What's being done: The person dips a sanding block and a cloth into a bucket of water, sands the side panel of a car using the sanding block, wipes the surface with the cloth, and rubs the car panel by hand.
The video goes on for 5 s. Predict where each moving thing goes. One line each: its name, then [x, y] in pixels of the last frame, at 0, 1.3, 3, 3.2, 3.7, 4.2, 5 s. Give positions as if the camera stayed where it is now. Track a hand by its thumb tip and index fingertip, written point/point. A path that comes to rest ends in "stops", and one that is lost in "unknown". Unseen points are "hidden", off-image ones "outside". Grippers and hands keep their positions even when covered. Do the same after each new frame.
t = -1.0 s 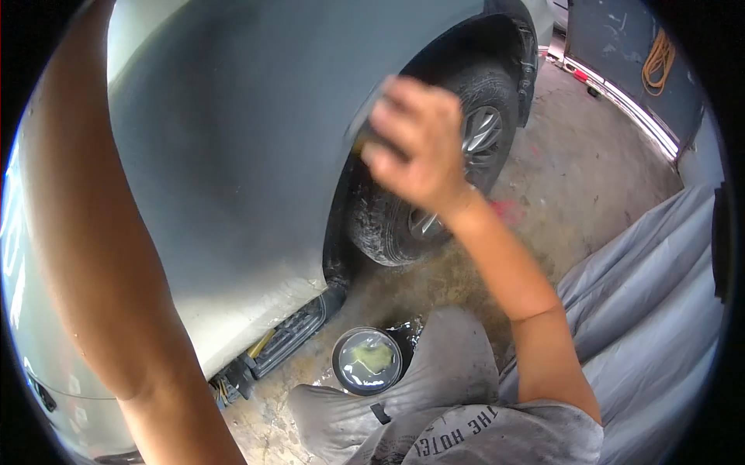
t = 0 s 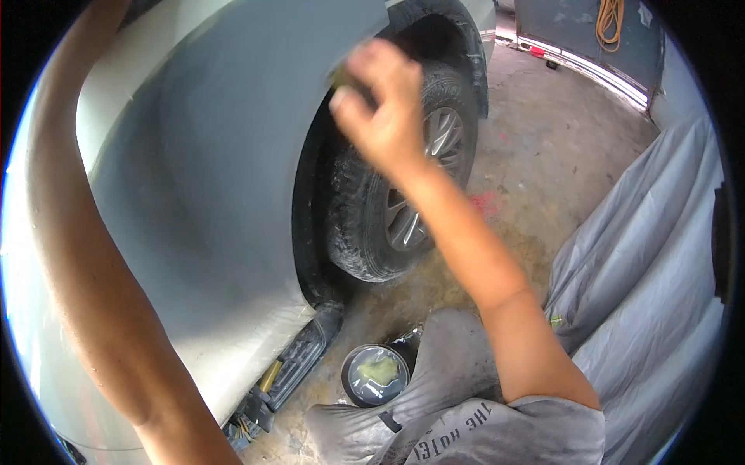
dark sanding block with yellow stripe: [354, 85] [335, 50] hidden hidden hidden [375, 62] [377, 40]
right hand: [337, 105]/[347, 68] [315, 60]/[341, 31] unknown

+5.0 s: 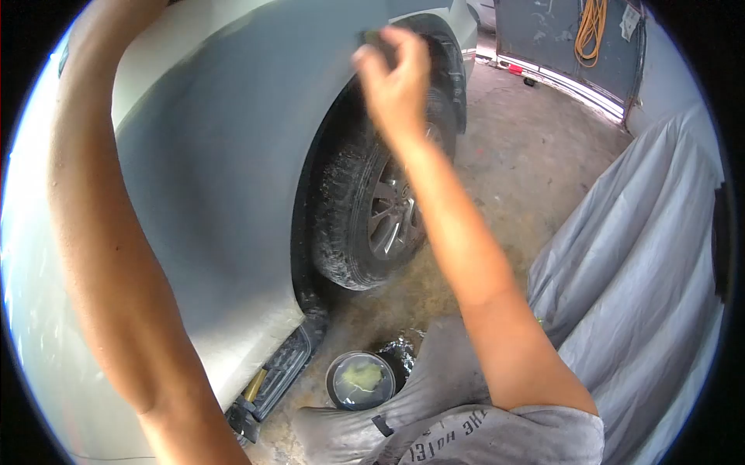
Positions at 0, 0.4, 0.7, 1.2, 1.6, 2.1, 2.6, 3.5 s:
dark sanding block with yellow stripe: [378, 56] [386, 278] [382, 301] [374, 319] [378, 320] [377, 326] [373, 330] [371, 330]
left hand: outside outside [258, 43]/outside [315, 186]/[300, 117] [278, 279]/[268, 229] [255, 174]/[228, 110] [353, 54]/outside [374, 44]/outside
right hand: [360, 58]/[383, 37] [370, 252]/[366, 233] [366, 298]/[354, 292] [359, 322]/[347, 319] [363, 324]/[352, 319] [363, 331]/[351, 326] [358, 335]/[348, 330] [358, 336]/[347, 330]

